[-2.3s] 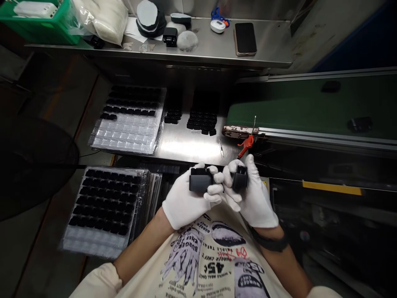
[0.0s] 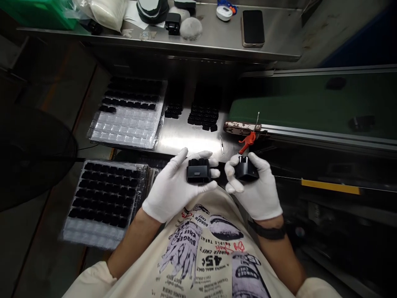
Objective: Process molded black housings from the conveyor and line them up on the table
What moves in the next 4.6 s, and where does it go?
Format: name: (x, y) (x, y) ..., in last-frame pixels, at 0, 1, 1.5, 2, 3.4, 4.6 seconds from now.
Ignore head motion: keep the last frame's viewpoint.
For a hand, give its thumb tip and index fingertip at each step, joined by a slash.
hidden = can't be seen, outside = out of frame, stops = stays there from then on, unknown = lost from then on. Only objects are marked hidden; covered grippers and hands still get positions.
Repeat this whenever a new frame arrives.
black molded housing: (198, 171) (212, 173) (209, 170) (206, 166) (187, 167) (210, 167)
black molded housing: (246, 170) (241, 175) (239, 173) (237, 168) (246, 182) (238, 174)
left hand: (199, 155)/(213, 155) (207, 147)/(227, 147) unknown
right hand: (247, 152)/(234, 163) (245, 158)/(227, 158) (259, 148)/(226, 156) (234, 158)/(225, 154) (249, 151)/(220, 167) (257, 146)/(230, 161)

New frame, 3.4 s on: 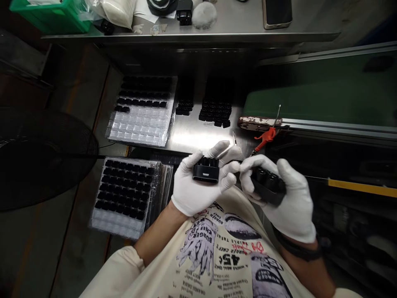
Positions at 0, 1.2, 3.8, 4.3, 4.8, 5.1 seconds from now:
black molded housing: (206, 171) (230, 171) (197, 138) (197, 146) (197, 171) (196, 169)
black molded housing: (269, 185) (259, 176) (218, 139) stops
orange air blow gun: (267, 137) (267, 137) (272, 140) (239, 167) (222, 185) (218, 184)
left hand: (204, 149)/(224, 143) (217, 144)/(244, 165) (200, 136)/(194, 135) (197, 146)/(196, 149) (196, 168)/(197, 172) (194, 168)/(195, 171)
right hand: (279, 155)/(243, 171) (289, 148)/(253, 163) (259, 137)/(259, 140) (238, 173)/(240, 174) (225, 189)/(226, 189) (221, 190)/(223, 190)

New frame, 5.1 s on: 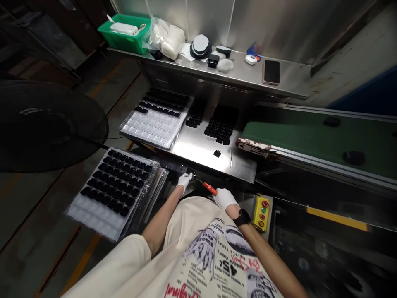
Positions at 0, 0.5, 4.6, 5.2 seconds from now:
black molded housing: (193, 175) (189, 174) (182, 185) (183, 181)
orange air blow gun: (211, 189) (204, 187) hidden (195, 192)
left hand: (192, 173)/(191, 177) (192, 173)/(189, 178) (183, 183)/(181, 186) (184, 180)/(183, 184)

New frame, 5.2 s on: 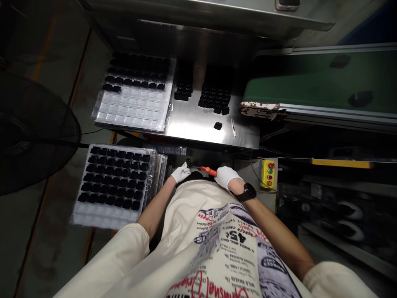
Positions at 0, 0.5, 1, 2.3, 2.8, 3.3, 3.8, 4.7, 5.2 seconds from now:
black molded housing: (189, 163) (191, 165) (193, 167) (197, 150) (231, 121) (227, 123) (217, 89) (204, 105) (210, 114)
orange air blow gun: (210, 171) (213, 168) (215, 172) (236, 164) (251, 142) (266, 121) stops
left hand: (190, 162)/(189, 166) (196, 168)/(193, 167) (194, 165)/(191, 168) (199, 149)/(197, 151) (245, 125)/(231, 131) (252, 108)/(232, 134) (215, 91)/(213, 95) (196, 123)/(205, 115) (198, 115)/(202, 116)
right hand: (216, 177)/(218, 178) (221, 176)/(222, 174) (221, 178)/(223, 177) (240, 172)/(240, 171) unknown

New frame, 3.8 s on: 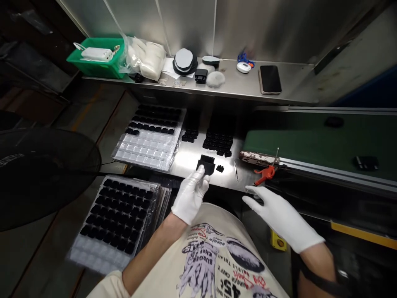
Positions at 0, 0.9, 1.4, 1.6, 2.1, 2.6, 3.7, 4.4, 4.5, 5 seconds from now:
black molded housing: (206, 165) (206, 189) (210, 204) (205, 211) (194, 225) (198, 224) (208, 219) (270, 183) (282, 182) (275, 183)
left hand: (203, 168)/(202, 169) (184, 197)/(191, 193) (184, 195)/(189, 193) (187, 203)/(191, 197) (175, 213)/(178, 217) (171, 229)/(174, 197) (198, 207)/(203, 183) (261, 164)/(267, 147) (271, 162)/(276, 146) (268, 159)/(272, 147)
right hand: (245, 196)/(245, 188) (172, 193)/(183, 175) (173, 219)/(184, 185) (171, 234)/(183, 186) (166, 242)/(174, 213) (163, 254)/(167, 209) (192, 237)/(188, 197) (248, 175)/(258, 156) (257, 174)/(268, 155) (254, 174)/(266, 156)

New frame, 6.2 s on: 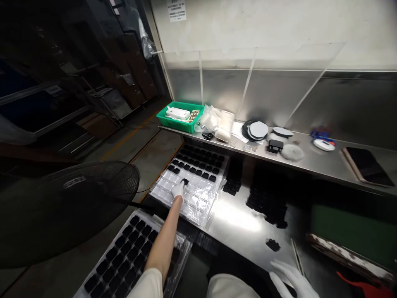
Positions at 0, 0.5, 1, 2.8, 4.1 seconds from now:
black molded housing: (273, 245) (273, 245) (271, 241) (250, 292) (246, 289)
orange air blow gun: (366, 286) (366, 286) (366, 286) outside outside

